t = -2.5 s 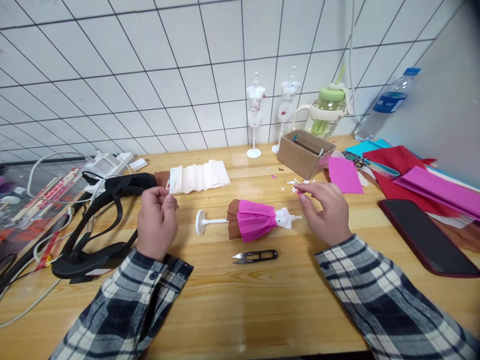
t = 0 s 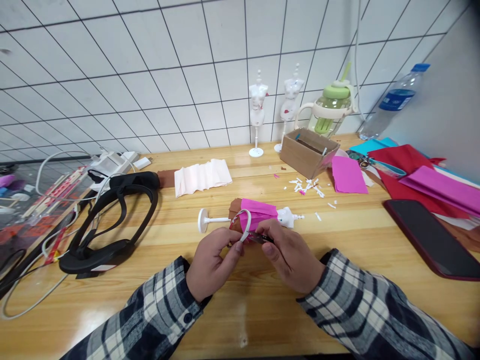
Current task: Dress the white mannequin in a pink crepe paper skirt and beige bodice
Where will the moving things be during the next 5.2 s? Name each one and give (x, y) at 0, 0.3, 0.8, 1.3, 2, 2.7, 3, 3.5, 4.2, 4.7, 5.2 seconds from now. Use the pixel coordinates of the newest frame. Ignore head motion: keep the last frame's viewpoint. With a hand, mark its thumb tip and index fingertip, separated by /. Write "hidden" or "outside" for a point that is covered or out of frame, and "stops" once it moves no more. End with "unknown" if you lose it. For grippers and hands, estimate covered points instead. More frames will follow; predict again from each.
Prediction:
black thread snips: (259, 238) (258, 234) (254, 237) (254, 238) (255, 239) (256, 239) (264, 233) (272, 239) (272, 238) (274, 238) (266, 243)
left hand: (240, 243)/(243, 251) (240, 244)/(243, 251) (242, 244)/(246, 249) (243, 245)/(246, 250) (244, 245)/(248, 250) (243, 245)/(250, 245) (243, 244)/(249, 240) (246, 250)/(253, 230) (246, 250)/(252, 229) (245, 247)/(249, 225) (248, 249)/(251, 231)

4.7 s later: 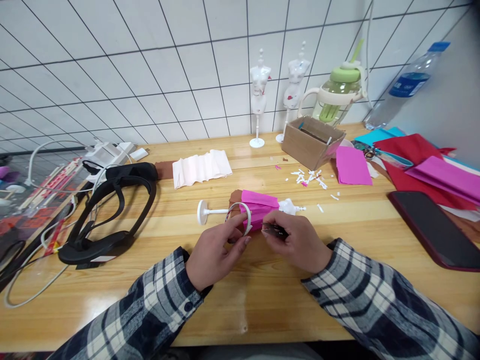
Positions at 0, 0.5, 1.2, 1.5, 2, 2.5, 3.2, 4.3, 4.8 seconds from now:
thin white tape roll: (239, 219) (237, 222) (236, 220) (236, 220) (236, 220) (235, 221) (223, 213) (234, 222) (236, 225)
black thread snips: (275, 230) (267, 235) (265, 240) (269, 234) (267, 246) (269, 234) (255, 253) (258, 248) (258, 248)
left hand: (245, 238)/(249, 216) (248, 240)/(251, 222) (247, 239)/(249, 220) (248, 238)/(249, 220) (247, 238)/(249, 221) (247, 238)/(250, 221) (236, 228)/(238, 210) (245, 238)/(248, 227) (245, 241)/(252, 231)
right hand: (265, 234)/(263, 233) (257, 238)/(259, 234) (264, 238)/(256, 236) (265, 235)/(260, 231) (263, 239)/(252, 234) (265, 236)/(260, 231) (257, 256)/(256, 247) (259, 238)/(260, 237) (263, 235)/(262, 239)

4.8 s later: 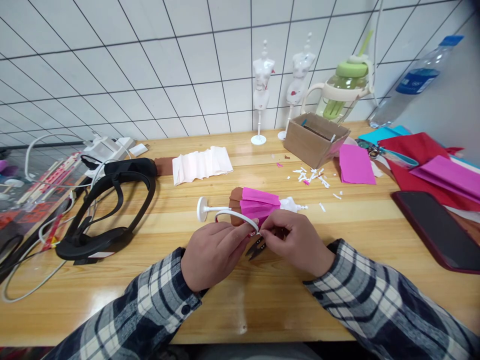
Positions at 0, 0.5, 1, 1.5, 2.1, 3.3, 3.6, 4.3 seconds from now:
thin white tape roll: (236, 223) (237, 223) (238, 223) (168, 181) (184, 202) stops
small piece of white double-sided tape: hidden (260, 231) (260, 239) (283, 204) (262, 231) (253, 239) (253, 238) (251, 235)
left hand: (245, 239)/(253, 229) (247, 241)/(252, 232) (246, 244)/(254, 230) (186, 192)/(187, 183) (253, 240)/(256, 236) (255, 240)/(252, 246) (255, 240)/(253, 244) (252, 241)/(256, 242)
right hand: (264, 233)/(263, 238) (264, 227)/(266, 234) (271, 216)/(273, 223) (285, 199)/(286, 204) (264, 224)/(273, 230) (255, 237)/(252, 236) (257, 235)/(257, 238) (255, 235)/(250, 237)

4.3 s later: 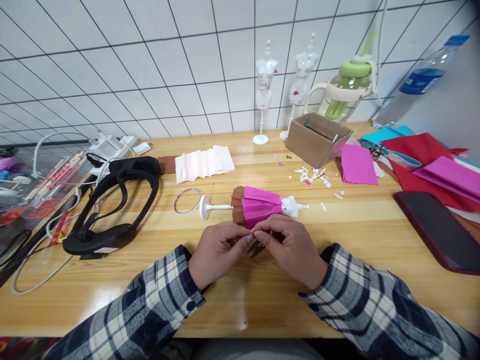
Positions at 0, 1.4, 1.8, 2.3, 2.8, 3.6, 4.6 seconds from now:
left hand: (253, 238)/(257, 239) (251, 239)/(258, 241) (249, 240)/(257, 241) (248, 239)/(256, 240) (251, 238)/(254, 243) (256, 242)/(264, 243) (238, 188)/(231, 207)
right hand: (256, 232)/(252, 235) (267, 220)/(271, 223) (312, 176)/(321, 174) (318, 175)/(314, 169) (255, 240)/(253, 235) (262, 235)/(262, 237) (255, 206)/(248, 204)

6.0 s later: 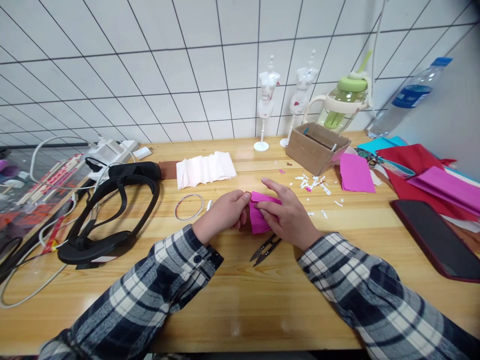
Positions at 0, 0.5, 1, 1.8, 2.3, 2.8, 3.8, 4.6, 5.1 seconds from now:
white mannequin with pink paper skirt: (260, 213) (261, 213) (261, 213) (260, 212) (258, 214) (257, 212) (262, 198) (260, 200) (243, 166)
left hand: (254, 195)/(248, 210) (256, 206)/(251, 214) (256, 207)/(254, 213) (253, 208)/(249, 213) (252, 204)/(246, 212) (254, 201)/(246, 210) (206, 200)/(204, 186) (218, 208)/(218, 197) (235, 206)/(233, 210)
right hand: (265, 211)/(257, 209) (265, 211)/(256, 207) (265, 212)/(258, 210) (264, 207)/(260, 199) (258, 205)/(253, 204) (262, 207)/(254, 201) (298, 195)/(287, 194) (299, 192)/(288, 189) (324, 162)/(310, 156)

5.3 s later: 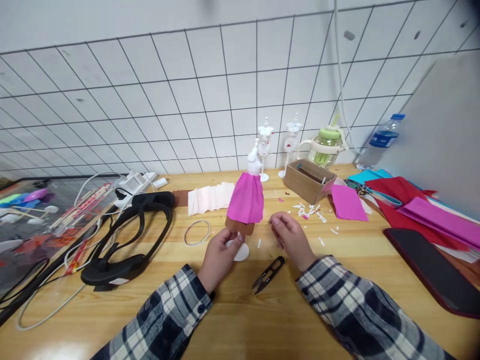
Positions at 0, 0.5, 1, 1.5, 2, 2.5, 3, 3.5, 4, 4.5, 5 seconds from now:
white mannequin with pink paper skirt: (247, 198) (253, 201) (251, 204) (251, 208) (256, 211) (261, 218) (266, 222) (257, 215) (260, 213) (265, 216) (256, 210)
left hand: (246, 235)/(243, 237) (248, 237)/(249, 241) (256, 244)/(253, 241) (252, 243)/(247, 243) (254, 246)/(249, 247) (255, 250)/(250, 255) (257, 251)/(252, 258) (255, 248)/(250, 251) (256, 249)/(252, 251) (256, 251)/(251, 255) (249, 245)/(244, 247)
right hand: (274, 216)/(273, 221) (272, 227)/(272, 230) (275, 227)/(274, 229) (281, 226)/(286, 239) (279, 231)/(291, 247) (280, 236)/(297, 260) (285, 241)/(301, 261) (281, 241)/(292, 258) (279, 236)/(289, 255) (279, 235)/(286, 252) (280, 234)/(285, 247)

